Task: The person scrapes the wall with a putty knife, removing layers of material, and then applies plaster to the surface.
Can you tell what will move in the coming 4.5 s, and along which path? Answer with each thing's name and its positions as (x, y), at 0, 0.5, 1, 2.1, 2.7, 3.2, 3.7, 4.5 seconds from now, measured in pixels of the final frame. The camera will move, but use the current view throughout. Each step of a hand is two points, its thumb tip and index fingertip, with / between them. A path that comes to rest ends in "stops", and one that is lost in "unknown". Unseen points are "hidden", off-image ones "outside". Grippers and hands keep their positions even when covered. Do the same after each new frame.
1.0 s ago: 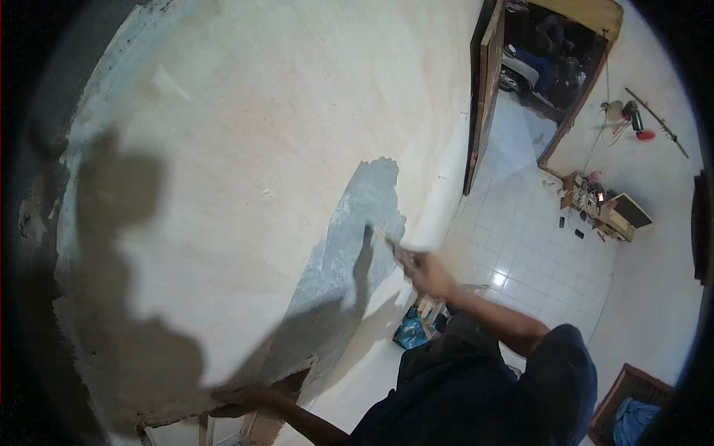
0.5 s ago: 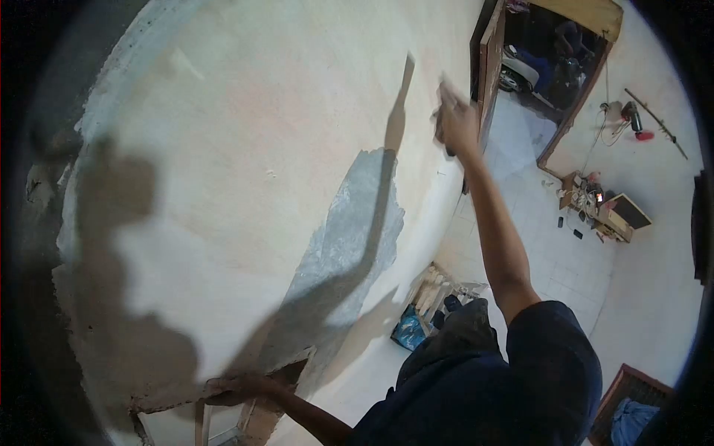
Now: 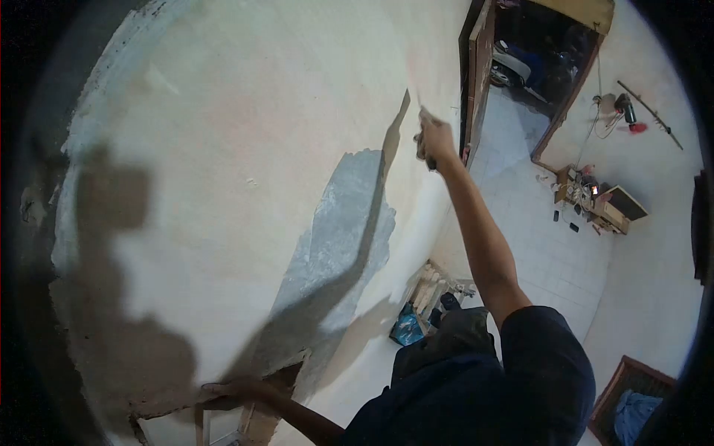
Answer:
putty knife: (424, 116) (389, 211) (376, 251) (429, 177) (413, 176) (386, 238) (398, 194) (402, 198)
right hand: (422, 116)/(414, 122) (393, 210)/(386, 222) (378, 238)/(372, 248) (428, 169)/(424, 179) (408, 173)/(405, 187) (391, 223)/(390, 241) (401, 197)/(398, 187) (408, 198)/(402, 187)

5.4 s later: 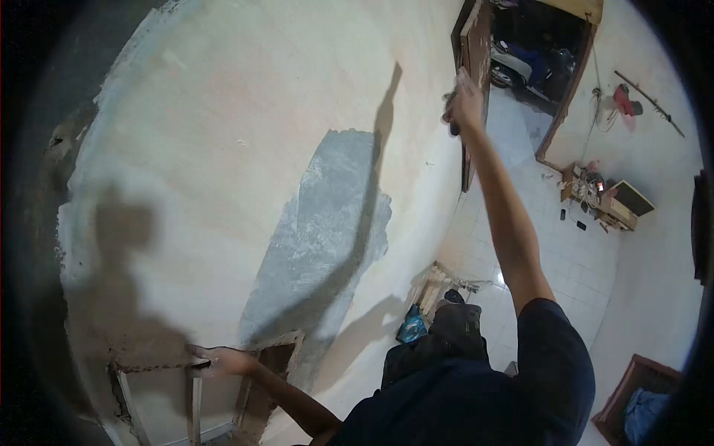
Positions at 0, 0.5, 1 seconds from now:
putty knife: (457, 89) (416, 78) (376, 170)
right hand: (457, 78)/(453, 77) (413, 72)/(408, 84) (385, 159)/(380, 169)

